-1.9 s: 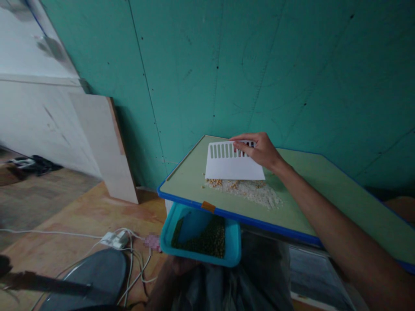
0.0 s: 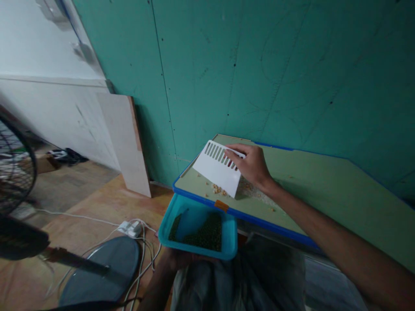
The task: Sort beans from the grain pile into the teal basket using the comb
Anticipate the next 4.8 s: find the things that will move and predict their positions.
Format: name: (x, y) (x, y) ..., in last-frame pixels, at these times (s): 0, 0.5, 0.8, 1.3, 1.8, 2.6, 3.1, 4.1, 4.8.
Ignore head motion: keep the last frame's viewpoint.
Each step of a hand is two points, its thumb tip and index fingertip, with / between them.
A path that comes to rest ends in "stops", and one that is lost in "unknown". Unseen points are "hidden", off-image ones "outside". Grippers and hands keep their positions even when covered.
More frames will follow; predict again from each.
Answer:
white plastic slotted comb: (219, 168) (215, 171) (214, 173) (212, 175) (211, 177) (210, 179) (209, 180) (208, 183) (212, 179)
cluster of yellow beans: (219, 190) (213, 192) (210, 195) (208, 196) (206, 197) (202, 197) (197, 196) hidden hidden
left hand: (184, 227)/(199, 227) (182, 221)/(201, 224) (183, 222)/(201, 223) (181, 221)/(204, 218) (182, 219)/(200, 221) (183, 219)/(201, 218) (182, 219)/(201, 220) (182, 218)/(203, 219) (187, 223)/(206, 222)
right hand: (228, 151)/(224, 149) (224, 153)/(220, 150) (222, 155)/(219, 152) (221, 157)/(217, 154) (221, 159)/(217, 155) (220, 160)/(215, 158) (219, 162)/(214, 158) (217, 166)/(212, 161) (222, 162)/(216, 158)

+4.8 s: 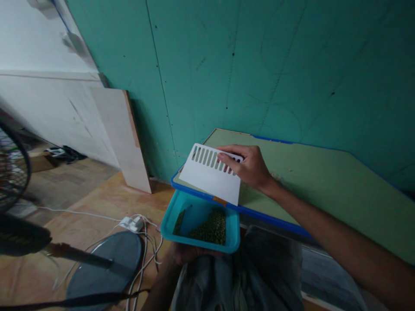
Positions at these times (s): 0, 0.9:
white plastic slotted comb: (211, 174) (227, 169)
teal plastic basket: (201, 222) (217, 227)
left hand: (187, 217)/(206, 216) (199, 220)/(221, 219)
right hand: (221, 156)/(215, 152) (236, 151)/(231, 149)

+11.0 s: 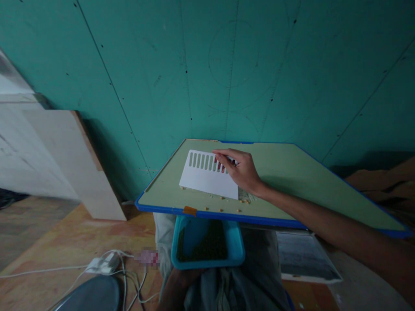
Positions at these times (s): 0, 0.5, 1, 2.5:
white plastic slotted comb: (209, 175) (208, 177) (206, 180) (193, 190)
teal plastic basket: hidden (208, 242) (206, 242) (188, 242)
right hand: (218, 156)/(212, 154) (216, 158)/(210, 155) (213, 161)/(207, 158) (202, 169)/(195, 166)

